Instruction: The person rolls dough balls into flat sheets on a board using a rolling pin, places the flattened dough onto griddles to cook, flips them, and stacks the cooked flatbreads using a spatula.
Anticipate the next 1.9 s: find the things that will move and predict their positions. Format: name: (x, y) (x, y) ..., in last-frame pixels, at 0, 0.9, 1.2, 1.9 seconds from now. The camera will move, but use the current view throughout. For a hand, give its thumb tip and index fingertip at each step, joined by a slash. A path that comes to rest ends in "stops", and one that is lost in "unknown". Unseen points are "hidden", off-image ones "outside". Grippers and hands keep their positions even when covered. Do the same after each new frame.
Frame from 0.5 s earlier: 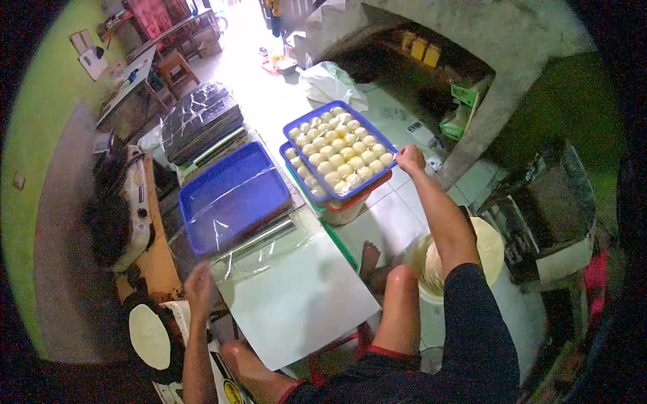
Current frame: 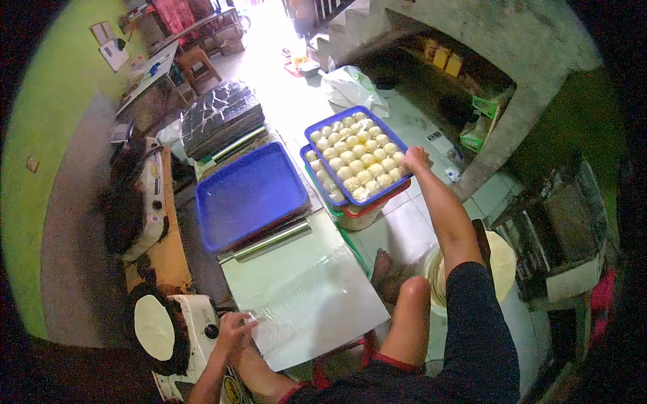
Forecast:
clear plastic sheet: (361, 158) (208, 143) (238, 197) (254, 194)
left hand: (249, 330)/(256, 321) (234, 300)/(225, 280) (239, 295)/(232, 279) (329, 169)/(323, 174)
right hand: (405, 158)/(410, 153) (218, 97)/(226, 95) (267, 185)/(268, 183) (385, 128)/(390, 128)

